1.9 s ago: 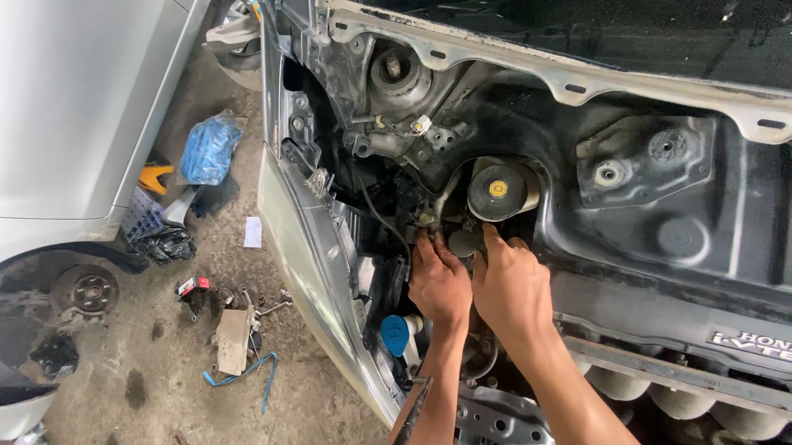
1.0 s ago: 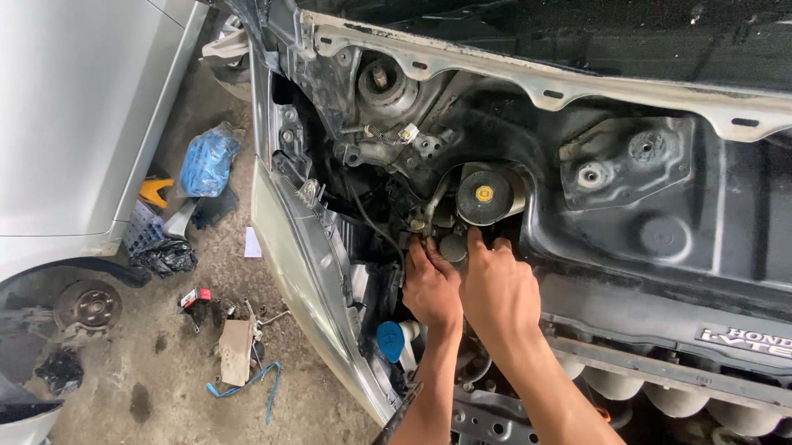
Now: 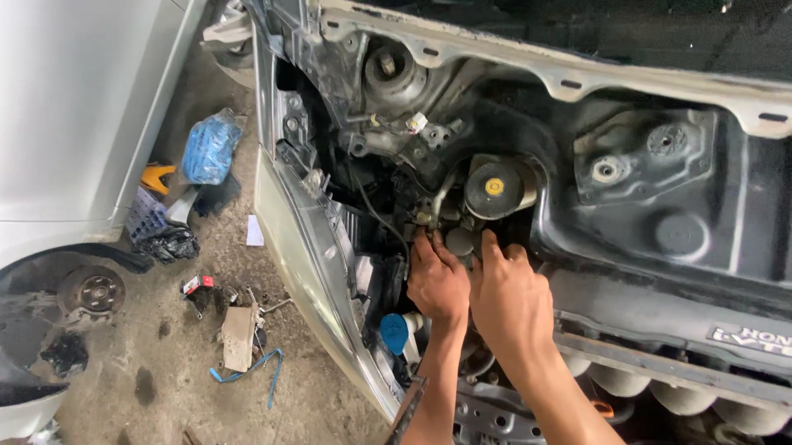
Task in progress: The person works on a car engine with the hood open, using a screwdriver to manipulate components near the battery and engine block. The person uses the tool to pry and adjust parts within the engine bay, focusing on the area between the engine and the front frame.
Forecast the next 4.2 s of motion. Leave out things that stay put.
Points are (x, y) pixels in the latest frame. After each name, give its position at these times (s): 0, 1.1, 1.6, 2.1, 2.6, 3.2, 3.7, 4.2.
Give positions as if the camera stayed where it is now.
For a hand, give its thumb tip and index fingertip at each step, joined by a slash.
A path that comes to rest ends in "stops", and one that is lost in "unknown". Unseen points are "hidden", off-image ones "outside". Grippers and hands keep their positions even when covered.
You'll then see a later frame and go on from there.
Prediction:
right hand: (478, 262)/(489, 236) (458, 255)/(475, 233) (468, 250)/(485, 229) (446, 268)/(472, 243) (458, 251)/(474, 230) (457, 259)/(473, 233) (460, 267)/(475, 236) (464, 259)/(484, 227)

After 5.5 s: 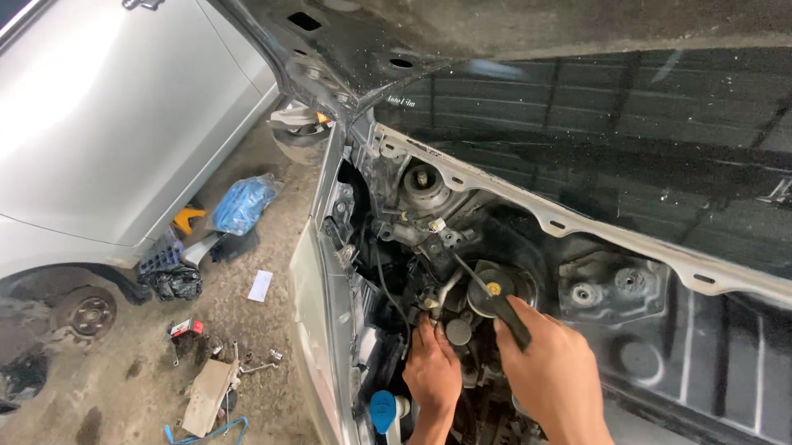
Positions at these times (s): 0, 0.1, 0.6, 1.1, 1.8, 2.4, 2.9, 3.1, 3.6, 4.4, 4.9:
black-handled screwdriver: (495, 300) (480, 292) (478, 276) (468, 277) (536, 276) stops
white wiring connector: (437, 225) (437, 225) (437, 225) (437, 225) (437, 232) (433, 230) (429, 245) (432, 241) hidden hidden (437, 233)
left hand: (438, 331)/(424, 316) (437, 331)/(425, 317) (442, 287)/(441, 276) (445, 286)/(444, 280) (444, 233)/(428, 227) (440, 230)/(426, 229) (429, 261)/(427, 239) (436, 255)/(429, 237) (435, 245)/(422, 235) (438, 252)/(439, 230) (435, 255)/(435, 232)
right hand: (500, 327)/(502, 303) (487, 316)/(493, 290) (482, 293)/(488, 267) (468, 299)/(482, 274) (547, 311)/(556, 275) stops

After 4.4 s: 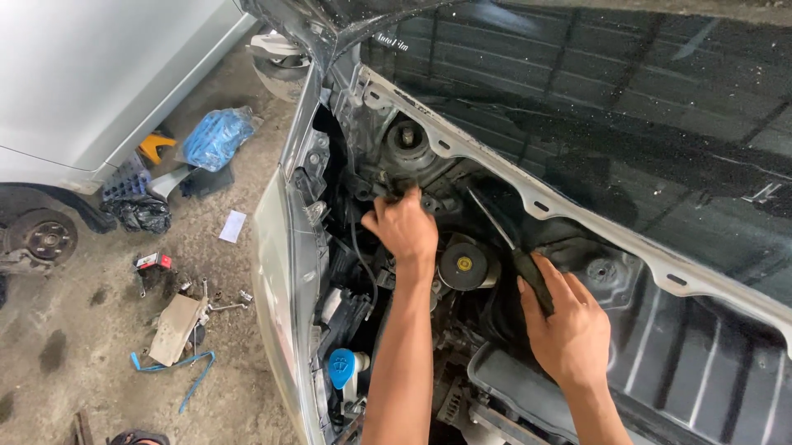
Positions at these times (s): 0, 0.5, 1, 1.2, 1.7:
left hand: (417, 211)/(421, 189) (414, 214)/(416, 190) (397, 216)/(390, 204) (366, 244)/(374, 245) (427, 264)/(405, 243)

